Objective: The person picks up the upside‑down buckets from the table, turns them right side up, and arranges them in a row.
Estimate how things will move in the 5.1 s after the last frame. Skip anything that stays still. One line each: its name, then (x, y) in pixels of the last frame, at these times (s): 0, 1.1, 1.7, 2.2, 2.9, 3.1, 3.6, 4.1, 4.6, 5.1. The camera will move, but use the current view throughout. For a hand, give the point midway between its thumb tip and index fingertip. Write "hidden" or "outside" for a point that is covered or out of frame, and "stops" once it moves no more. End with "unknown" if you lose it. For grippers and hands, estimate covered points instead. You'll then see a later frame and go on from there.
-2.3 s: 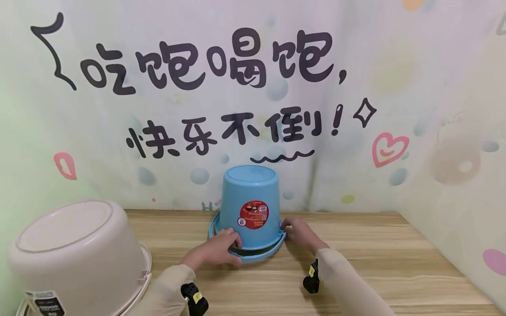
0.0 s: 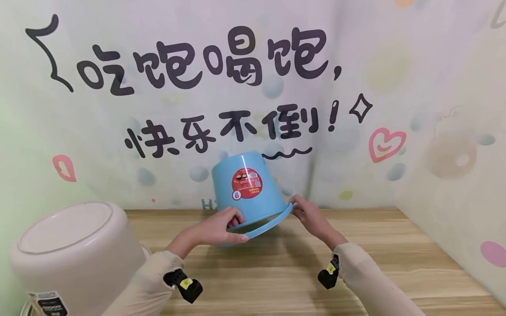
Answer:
blue plastic bucket: (248, 195) (244, 190) (250, 195) (254, 202) (261, 208) (261, 208) (261, 207) (258, 204) (253, 201) (252, 195)
left hand: (244, 231) (236, 208) (234, 205) (233, 203) (236, 199) (236, 197) (227, 190) (213, 189) (203, 186) (205, 178)
right hand: (288, 209) (287, 186) (288, 179) (287, 175) (287, 171) (286, 169) (281, 165) (286, 170) (291, 180) (293, 180)

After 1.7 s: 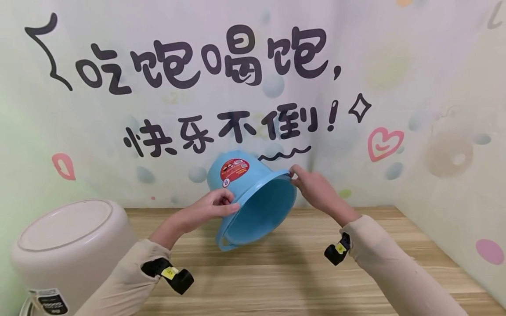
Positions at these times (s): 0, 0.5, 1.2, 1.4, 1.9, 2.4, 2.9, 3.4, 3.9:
blue plastic bucket: (251, 197) (255, 203) (263, 209) (263, 210) (262, 208) (260, 206) (254, 202) (253, 196) (256, 204)
left hand: (235, 207) (234, 205) (238, 201) (237, 199) (228, 191) (214, 190) (204, 188) (205, 180) (211, 177)
right hand: (289, 179) (288, 176) (288, 171) (287, 169) (282, 165) (287, 170) (292, 180) (293, 181) (297, 181)

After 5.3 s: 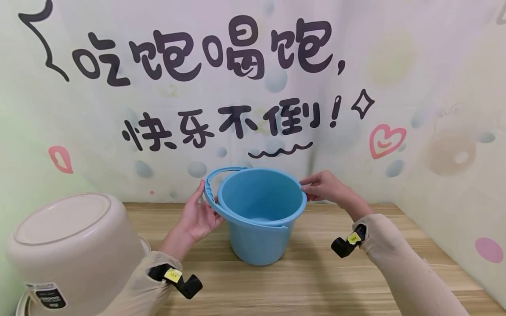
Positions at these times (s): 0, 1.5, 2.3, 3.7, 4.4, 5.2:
left hand: (213, 184) (212, 211) (220, 218) (201, 216) (180, 217) (144, 238)
right hand: (300, 187) (300, 188) (300, 187) (294, 176) (231, 183) (171, 215)

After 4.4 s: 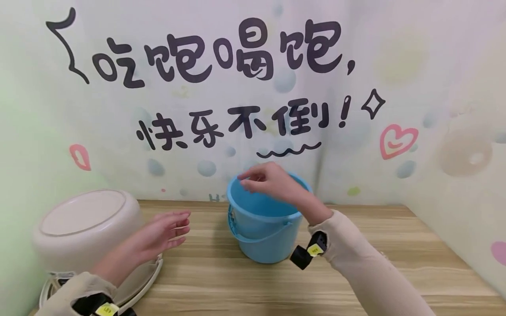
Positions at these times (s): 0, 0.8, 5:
left hand: (191, 214) (157, 232) (119, 292)
right hand: (240, 181) (182, 211) (163, 241)

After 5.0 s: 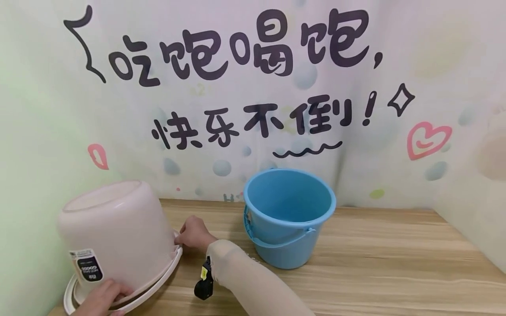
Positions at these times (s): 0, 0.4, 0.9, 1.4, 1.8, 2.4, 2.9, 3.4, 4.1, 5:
beige plastic bucket: (119, 243) (120, 234) (126, 221) (121, 209) (120, 210) (126, 214) (128, 211) (132, 203) (139, 197) (167, 201)
left hand: (135, 297) (128, 291) (128, 276) (121, 261) (116, 251) (102, 235) (82, 219) (64, 203) (69, 182) unknown
right hand: (178, 243) (177, 233) (183, 222) (185, 206) (187, 195) (191, 184) (193, 184) (196, 184) (205, 182) (220, 177)

